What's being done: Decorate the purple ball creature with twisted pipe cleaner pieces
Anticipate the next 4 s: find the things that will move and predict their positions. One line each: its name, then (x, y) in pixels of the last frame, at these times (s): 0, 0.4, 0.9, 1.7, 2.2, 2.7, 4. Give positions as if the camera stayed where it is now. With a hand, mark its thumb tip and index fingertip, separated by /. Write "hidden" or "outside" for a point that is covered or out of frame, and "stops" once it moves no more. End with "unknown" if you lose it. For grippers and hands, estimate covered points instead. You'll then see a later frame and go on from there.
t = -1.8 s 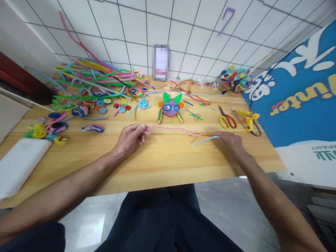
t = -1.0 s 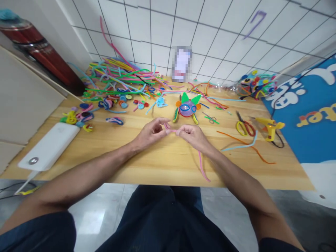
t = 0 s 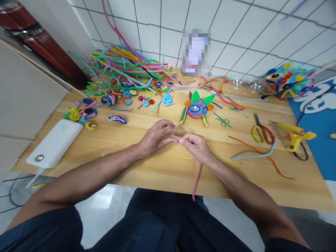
pink pipe cleaner: (198, 155) (196, 158) (199, 151) (201, 148) (193, 145) (192, 146) (186, 151)
left hand: (177, 141)/(177, 132) (175, 137)/(175, 139) (176, 137)/(174, 133) (177, 144)/(178, 138) (177, 132)/(172, 139) (177, 137)/(178, 132) (173, 125)/(171, 129)
right hand: (178, 140)/(180, 145) (177, 143)/(180, 148) (181, 139)/(182, 145) (181, 140)/(182, 146) (179, 143)/(179, 150) (179, 142)/(178, 148) (174, 145)/(175, 152)

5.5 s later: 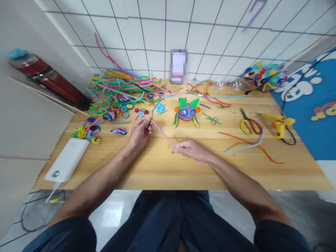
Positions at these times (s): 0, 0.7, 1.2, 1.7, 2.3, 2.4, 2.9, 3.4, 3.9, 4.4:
pink pipe cleaner: (171, 143) (174, 139) (171, 136) (172, 139) (173, 137) (171, 136) (170, 133) (165, 129) (159, 127) (153, 125)
left hand: (152, 115)/(150, 121) (168, 130)/(164, 130) (170, 129)/(164, 132) (160, 121)/(159, 126) (170, 131)/(167, 134) (171, 133)/(168, 135) (167, 127)/(166, 128) (164, 126)/(162, 127) (163, 123)/(159, 126) (170, 130)/(169, 132)
right hand: (173, 149)/(172, 155) (175, 144)/(172, 148) (175, 144)/(172, 149) (175, 145)/(173, 150) (175, 143)/(172, 147) (175, 144)/(172, 148) (177, 141)/(173, 145) (180, 137)/(176, 136) (178, 144)/(177, 147) (178, 141)/(174, 133)

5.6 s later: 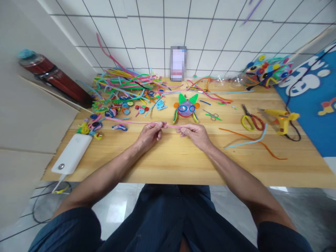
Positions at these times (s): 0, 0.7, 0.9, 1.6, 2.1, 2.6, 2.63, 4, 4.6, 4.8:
pink pipe cleaner: (146, 124) (147, 124) (147, 125) (148, 123) (150, 117) (151, 114) (152, 114) (167, 132) (206, 148) (213, 150)
left hand: (165, 123)/(165, 124) (165, 122)/(166, 124) (166, 123)/(167, 125) (165, 122)/(167, 125) (156, 115)/(155, 117) (151, 112)/(149, 115) (151, 112)/(149, 115) (162, 124)/(158, 125) (171, 143)/(166, 143) (171, 143)/(165, 143)
right hand: (180, 128)/(176, 129) (185, 126)/(179, 124) (182, 130)/(176, 123) (176, 132)/(175, 136) (182, 125)/(182, 132) (181, 126)/(180, 131) (181, 126)/(180, 131) (205, 140)/(205, 143) (243, 153)/(242, 154) (258, 152)/(256, 148)

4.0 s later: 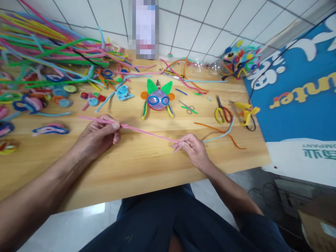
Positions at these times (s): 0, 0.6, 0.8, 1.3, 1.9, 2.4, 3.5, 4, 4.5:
pink pipe cleaner: (135, 130) (182, 142) (187, 145) stops
light blue pipe cleaner: (224, 134) (224, 134) (224, 134) (221, 132) (213, 134) (175, 140) (201, 135) (203, 131) (201, 128)
left hand: (121, 126)/(117, 126) (139, 149)/(133, 146) (139, 148)/(132, 147) (140, 147)/(134, 147) (147, 144)/(147, 143) (168, 143)/(164, 150) (187, 151)/(183, 155) (196, 154)/(187, 155) (191, 152)/(185, 155)
right hand: (179, 142)/(180, 143) (214, 147)/(213, 148) (226, 146)/(225, 141) (224, 132)/(220, 131) (214, 132)/(208, 131) (173, 139)/(166, 143) (197, 136)/(189, 141) (209, 123)/(196, 130) (211, 116)/(198, 124)

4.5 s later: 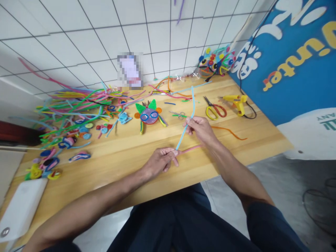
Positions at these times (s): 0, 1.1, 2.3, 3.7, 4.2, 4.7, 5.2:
light blue pipe cleaner: (185, 129) (190, 134) (182, 139) (188, 131) (188, 143) (182, 147) (182, 147)
orange pipe cleaner: (220, 127) (220, 127) (220, 127) (220, 127) (220, 127) (213, 124) (163, 135)
left hand: (181, 152)/(181, 157) (186, 168)/(185, 177) (188, 134)/(189, 132) (171, 147)/(166, 157) (169, 153)/(168, 155) (160, 139)/(163, 144) (169, 135)/(173, 140)
right hand: (185, 117)/(184, 127) (192, 111)/(191, 120) (192, 112)/(192, 122) (206, 111)/(205, 116) (213, 130)/(213, 133) (213, 123)/(211, 124) (182, 128)/(184, 131)

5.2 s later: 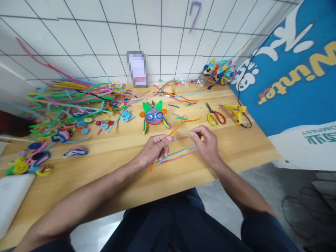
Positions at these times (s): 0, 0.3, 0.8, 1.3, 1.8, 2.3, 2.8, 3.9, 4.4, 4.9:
orange pipe cleaner: (170, 136) (163, 136) (162, 136) (159, 143) (169, 149) (164, 146) (163, 144) (161, 147) (160, 145) (163, 144)
left hand: (175, 137)/(177, 142) (167, 139)/(166, 151) (161, 143)/(157, 158) (170, 138)/(171, 143) (179, 141)/(182, 141) (177, 138)/(180, 142) (176, 139)/(178, 139) (173, 143)/(177, 140) (172, 141)/(175, 132) (174, 139)/(177, 136)
right hand: (188, 130)/(189, 134) (189, 121)/(189, 122) (190, 105)/(187, 118) (175, 120)/(172, 128) (177, 120)/(176, 129) (175, 122)/(174, 131) (181, 117)/(175, 126) (181, 121)/(182, 126) (175, 121)/(174, 127) (175, 123)/(173, 128)

